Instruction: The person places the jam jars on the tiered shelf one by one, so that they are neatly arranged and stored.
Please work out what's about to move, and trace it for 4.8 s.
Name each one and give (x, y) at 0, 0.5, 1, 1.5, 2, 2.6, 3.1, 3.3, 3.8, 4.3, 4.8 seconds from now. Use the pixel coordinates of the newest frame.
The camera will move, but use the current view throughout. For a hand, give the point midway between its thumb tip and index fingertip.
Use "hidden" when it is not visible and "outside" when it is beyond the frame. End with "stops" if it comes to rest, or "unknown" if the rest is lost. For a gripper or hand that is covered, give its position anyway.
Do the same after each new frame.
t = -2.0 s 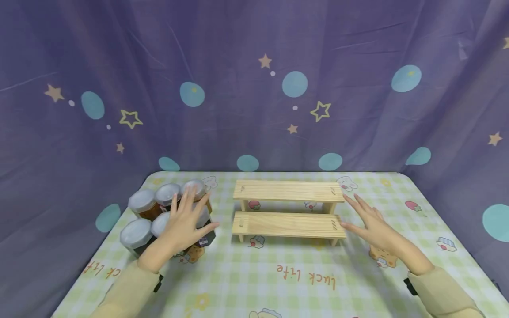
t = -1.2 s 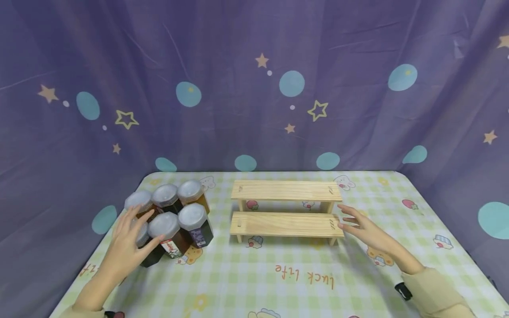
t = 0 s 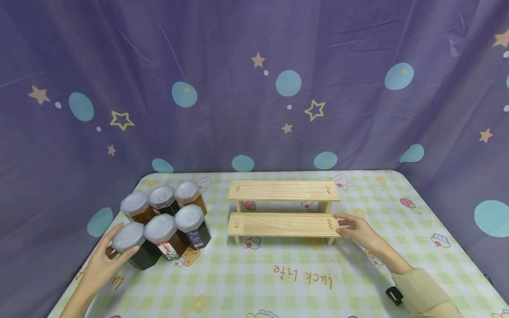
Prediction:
dark jam jar with gray lid: (137, 246) (137, 246) (138, 245) (138, 246) (127, 241) (114, 221) (130, 198) (144, 190) (179, 178) (220, 171) (250, 168)
left hand: (123, 235) (125, 236) (127, 235) (127, 234) (116, 228) (102, 207) (120, 184) (135, 177) (174, 164) (215, 156) (246, 155)

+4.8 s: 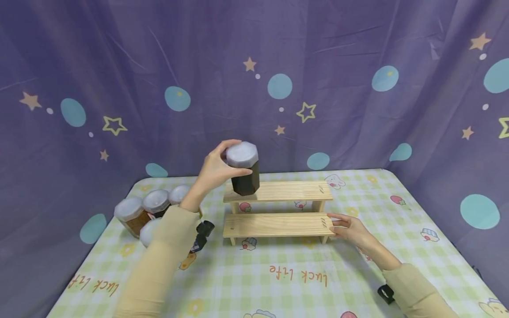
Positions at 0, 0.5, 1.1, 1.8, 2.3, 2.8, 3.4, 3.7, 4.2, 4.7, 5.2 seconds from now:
dark jam jar with gray lid: (243, 169) (269, 170) (289, 173) (304, 173) stops
left hand: (240, 156) (266, 157) (287, 160) (302, 162) (304, 163) (305, 163) (303, 162) (296, 162) (286, 171) (273, 187) (248, 203)

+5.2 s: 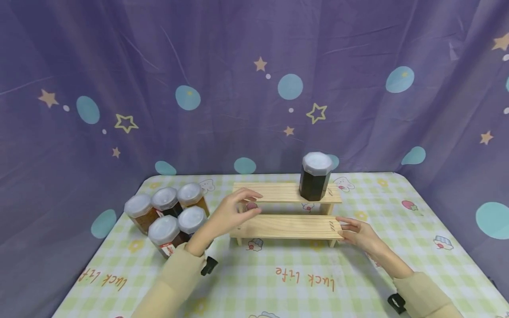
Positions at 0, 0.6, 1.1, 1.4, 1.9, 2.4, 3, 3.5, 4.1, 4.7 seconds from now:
left hand: (256, 203) (219, 211) (193, 220) (180, 223) (166, 227) (158, 229) (155, 229) (158, 228) (161, 228) (158, 225)

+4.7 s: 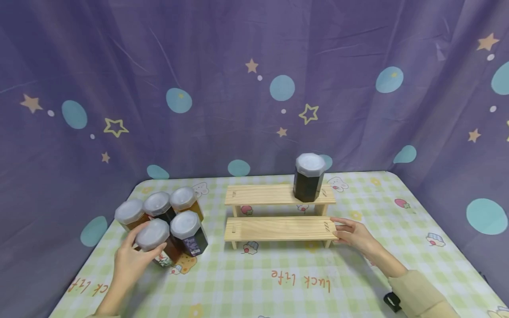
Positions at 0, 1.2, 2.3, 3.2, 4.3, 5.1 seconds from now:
red jam jar with red and white label: (158, 244) (147, 214) (207, 186) (242, 179) (272, 177) (279, 178)
left hand: (151, 232) (139, 201) (201, 174) (240, 167) (270, 164) (278, 166)

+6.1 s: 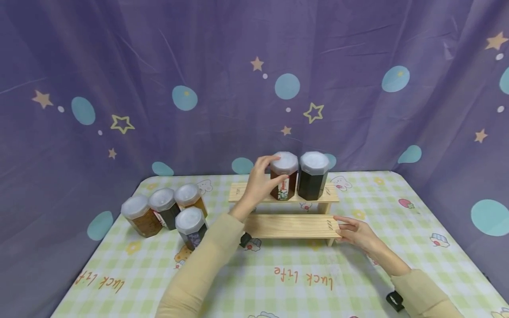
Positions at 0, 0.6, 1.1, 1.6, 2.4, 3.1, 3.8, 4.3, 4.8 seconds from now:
left hand: (278, 167) (262, 173) (253, 185) (236, 196) (206, 212) (191, 218) (183, 222) stops

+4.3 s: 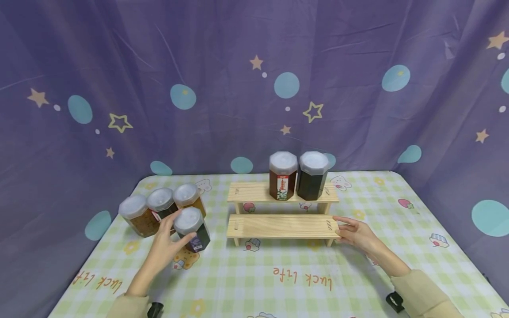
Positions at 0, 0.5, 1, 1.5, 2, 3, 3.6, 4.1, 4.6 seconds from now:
dark jam jar with purple label: (192, 229) (192, 229) (191, 230) (192, 230) (190, 227) (194, 215) (204, 200) (209, 191) (215, 182)
left hand: (182, 222) (184, 222) (185, 222) (185, 222) (183, 220) (188, 206) (199, 190) (204, 181) (211, 172)

